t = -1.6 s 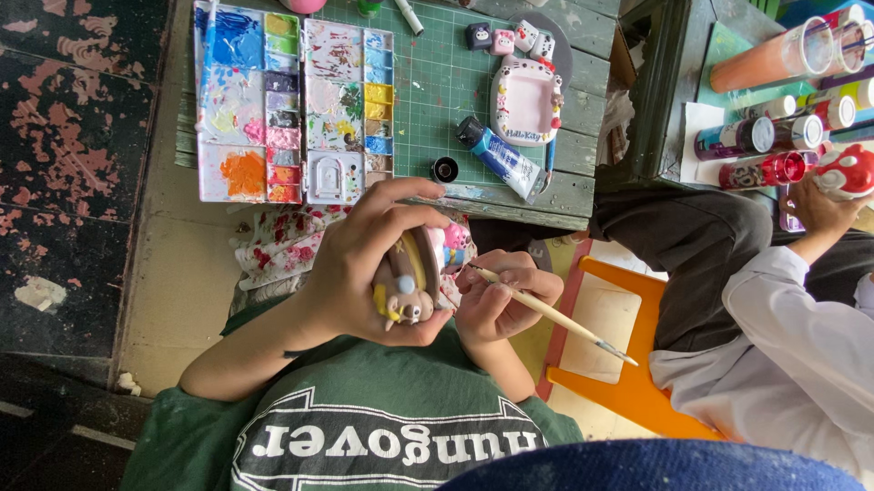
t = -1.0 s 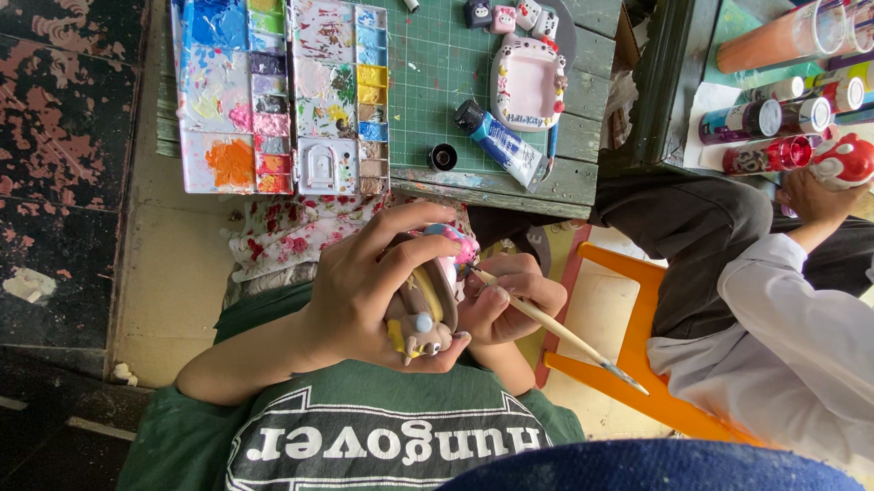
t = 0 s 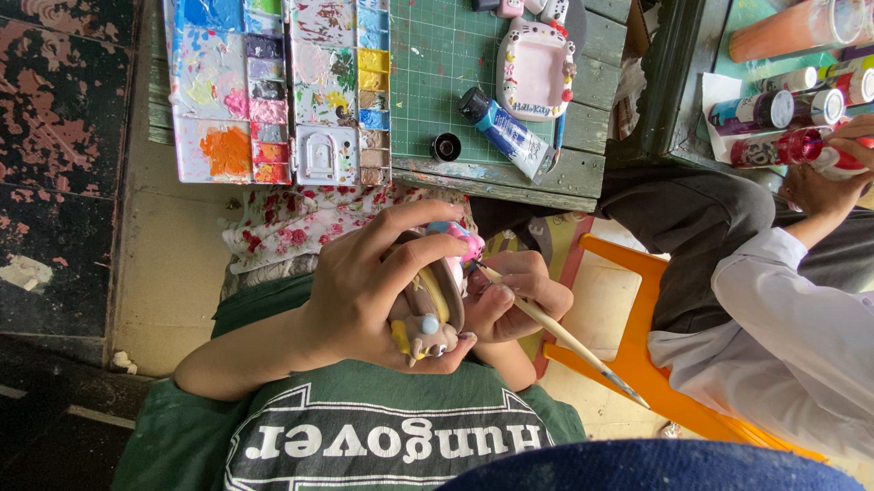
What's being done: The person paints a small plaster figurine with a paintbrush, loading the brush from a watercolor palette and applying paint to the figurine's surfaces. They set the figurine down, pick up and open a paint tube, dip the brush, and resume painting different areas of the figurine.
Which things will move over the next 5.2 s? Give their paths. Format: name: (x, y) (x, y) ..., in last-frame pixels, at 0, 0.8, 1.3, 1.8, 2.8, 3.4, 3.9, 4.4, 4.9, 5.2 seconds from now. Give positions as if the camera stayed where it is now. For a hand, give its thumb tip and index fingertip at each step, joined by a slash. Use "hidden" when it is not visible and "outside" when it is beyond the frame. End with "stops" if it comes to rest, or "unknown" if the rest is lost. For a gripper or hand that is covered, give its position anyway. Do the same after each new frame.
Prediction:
painted plaster figurine: (430, 293) (431, 292) (432, 292) (411, 251) (385, 192) (316, 190) (320, 196) (397, 248) (425, 292) (432, 297)
pale wooden paintbrush: (560, 333) (562, 335) (562, 335) (593, 311) (498, 253) (495, 134) (505, 141) (553, 206) (575, 314) (574, 340)
left hand: (473, 333)/(459, 242) (473, 334)/(460, 243) (473, 334)/(459, 243) (432, 291)/(436, 204) (395, 232)/(413, 149) (345, 221)/(322, 144) (351, 229)/(329, 147) (430, 283)/(404, 199) (462, 333)/(429, 249) (471, 339)/(437, 260)
right hand: (500, 290)/(517, 279) (500, 290)/(518, 281) (500, 291)/(517, 281) (559, 278)/(558, 266) (474, 220)/(473, 200) (454, 140)/(465, 136) (468, 138)/(474, 141) (548, 209)/(523, 214) (523, 296)/(531, 273) (526, 312)/(532, 288)

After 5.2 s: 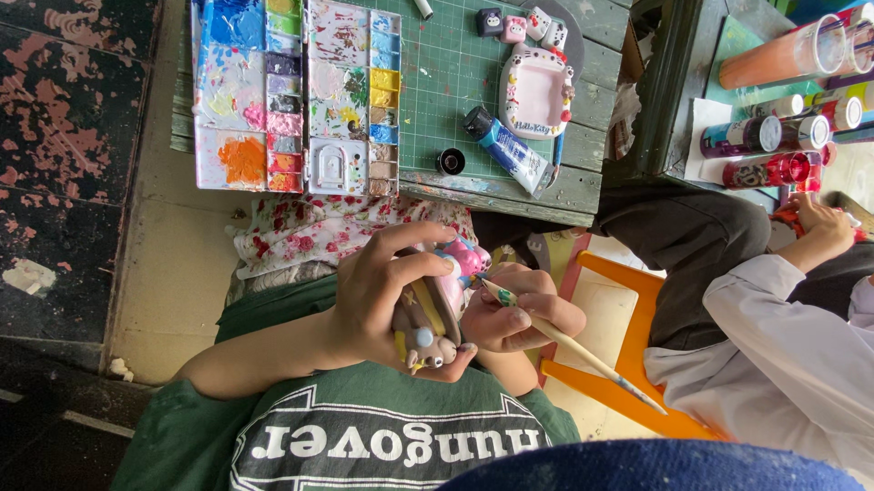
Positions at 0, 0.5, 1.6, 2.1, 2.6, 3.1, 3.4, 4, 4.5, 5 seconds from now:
painted plaster figurine: (437, 300) (438, 299) (436, 293) (429, 264) (418, 252) (427, 273) (429, 278) (431, 279) (438, 286) (434, 296)
pale wooden paintbrush: (572, 345) (571, 345) (582, 338) (599, 312) (569, 279) (573, 297) (575, 302) (577, 296) (579, 306) (600, 300)
left hand: (473, 342)/(443, 263) (477, 340)/(445, 263) (467, 336)/(442, 253) (437, 300)/(440, 216) (431, 291)/(430, 206) (450, 316)/(440, 236) (455, 321)/(445, 245) (457, 322)/(448, 248) (469, 321)/(447, 249) (459, 338)/(441, 264)
right hand: (526, 318)/(532, 296) (527, 319)/(533, 296) (543, 313)/(541, 290) (585, 291)/(572, 277) (535, 260)/(532, 255) (524, 274)/(527, 263) (525, 275)/(528, 265) (531, 273)/(529, 263) (542, 282)/(537, 267) (551, 279)/(540, 268)

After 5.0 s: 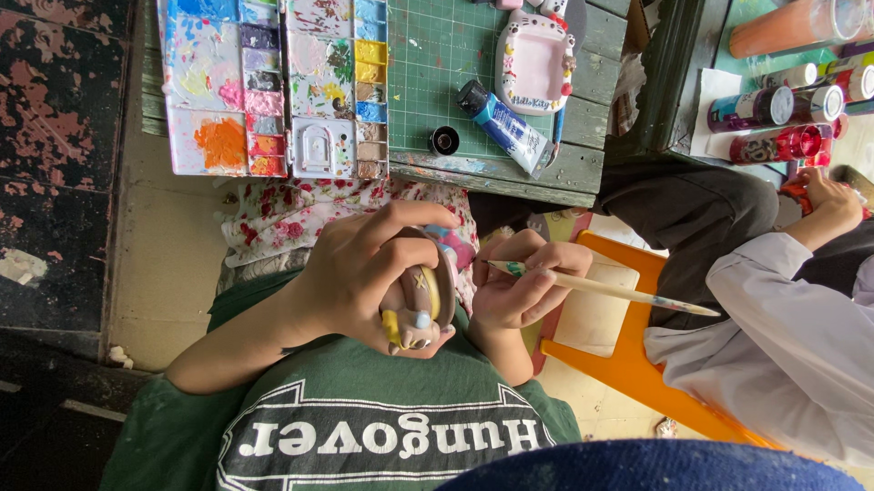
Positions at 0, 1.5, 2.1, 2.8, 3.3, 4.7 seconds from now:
painted plaster figurine: (425, 286) (389, 167) (384, 167) (372, 186) (383, 222) (393, 241)
pale wooden paintbrush: (599, 288) (479, 265) (476, 261) (482, 256) (489, 266) (502, 272)
left hand: (453, 329)/(431, 253) (389, 220)/(434, 146) (388, 224)/(426, 144) (389, 229)/(395, 142) (417, 276)/(384, 164) (429, 299)/(389, 181)
right hand: (548, 266)/(538, 254) (450, 236)/(449, 216) (447, 234)/(446, 216) (454, 225)/(452, 213) (460, 232)/(460, 220) (492, 246)/(481, 227)

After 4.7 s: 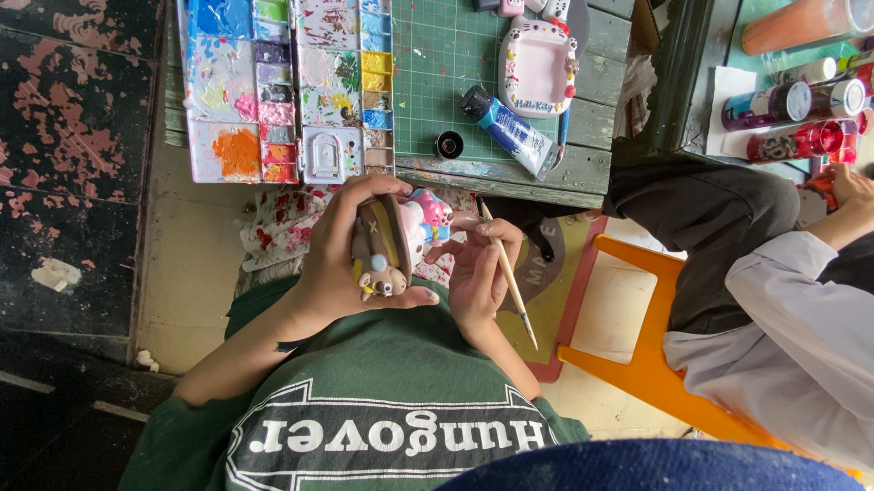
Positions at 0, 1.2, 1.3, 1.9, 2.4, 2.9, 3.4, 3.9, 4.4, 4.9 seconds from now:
painted plaster figurine: (397, 241) (403, 235) (405, 236) (405, 242) (415, 266) (422, 273) stops
pale wooden paintbrush: (508, 273) (515, 270) (516, 271) (516, 270) (571, 290) (558, 315) stops
left hand: (434, 298)/(393, 184) (427, 304)/(385, 182) (430, 304)/(387, 186) (437, 295)/(391, 194) (451, 324)/(405, 217) (455, 333)/(414, 230) stops
right hand: (498, 247)/(486, 229) (498, 239)/(492, 222) (499, 239)/(492, 223) (502, 239)/(492, 222) (530, 270)/(526, 255) (519, 290)/(519, 271) (520, 285)/(520, 269) stops

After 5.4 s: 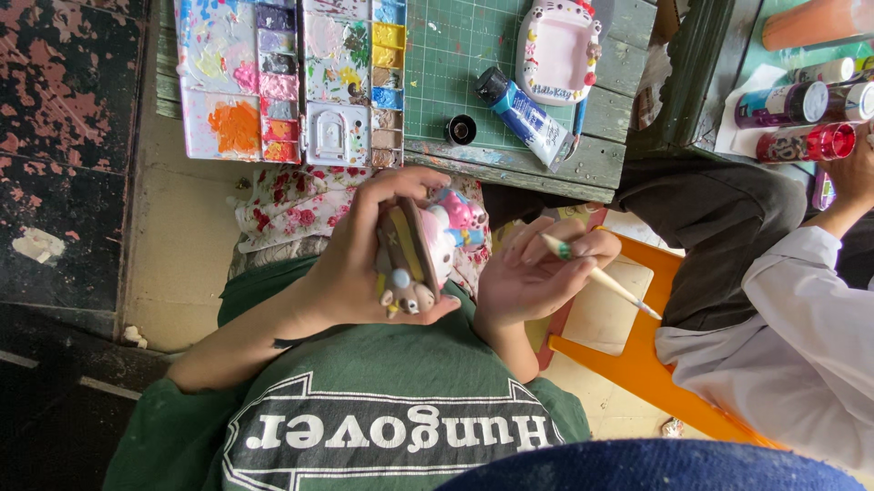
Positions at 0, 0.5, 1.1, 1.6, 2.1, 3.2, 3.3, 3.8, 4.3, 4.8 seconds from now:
painted plaster figurine: (425, 251) (405, 189) (430, 128) (451, 39) (461, 23) (466, 27) (465, 24) (455, 152) (454, 219) (452, 223)
pale wooden paintbrush: (599, 277) (516, 256) (501, 241) (535, 250) (538, 262) (527, 253) (528, 253) (591, 268) (571, 281) (565, 281)
left hand: (450, 308)/(413, 195) (405, 241)/(404, 134) (423, 182)/(462, 86) (432, 87)/(495, 24) (445, 65)/(507, 6) (441, 64)/(511, 12) (444, 61)/(509, 1) (446, 211)/(476, 108) (454, 291)/(461, 175) (454, 300)/(457, 178)
right hand: (591, 262)/(569, 252) (499, 221)/(490, 205) (481, 208)/(481, 191) (517, 215)/(512, 199) (518, 229)/(512, 215) (505, 224)/(496, 209) (505, 223)/(496, 210) (570, 242)/(558, 225) (560, 254)/(555, 236) (551, 252)/(548, 236)

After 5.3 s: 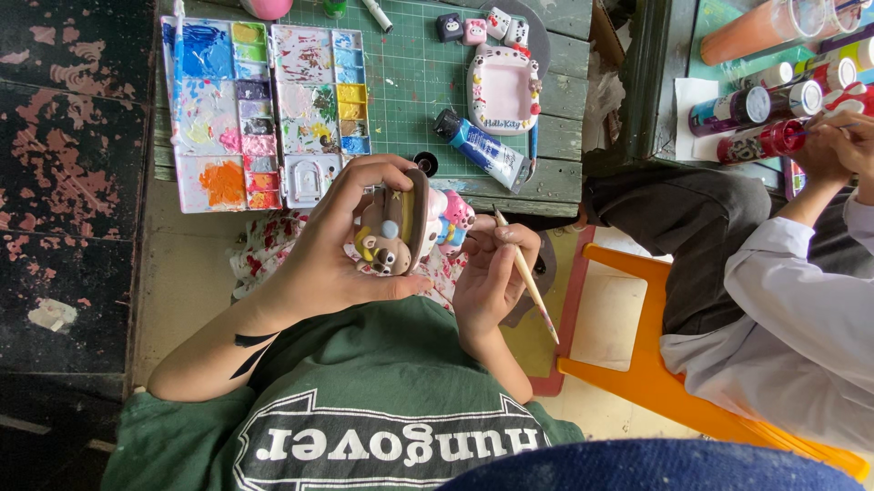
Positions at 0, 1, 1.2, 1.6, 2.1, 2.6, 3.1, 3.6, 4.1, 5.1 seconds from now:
painted plaster figurine: (408, 226) (397, 65) (400, 68) (401, 74) (396, 70) (404, 73) (368, 113) (381, 192) (377, 197) (338, 117)
pale wooden paintbrush: (526, 276) (516, 209) (510, 209) (503, 209) (503, 212) (509, 216) (506, 217) (514, 227) (512, 226) (529, 174)
left hand: (423, 288)/(406, 185) (396, 113)/(431, 37) (397, 110)/(441, 43) (386, 121)/(445, 52) (381, 109)/outside (408, 122)/(437, 28) (378, 161)/(388, 68) (386, 207)/(404, 207) (396, 227)/(406, 230) (337, 161)/(333, 87)
right hand: (511, 248)/(504, 235) (510, 187)/(485, 176) (506, 186)/(492, 178) (497, 185)/(487, 183) (499, 192)/(489, 189) (506, 198)/(495, 197) (501, 203)/(490, 201) (512, 215)/(498, 216) (509, 215)/(497, 215) (515, 157)/(508, 155)

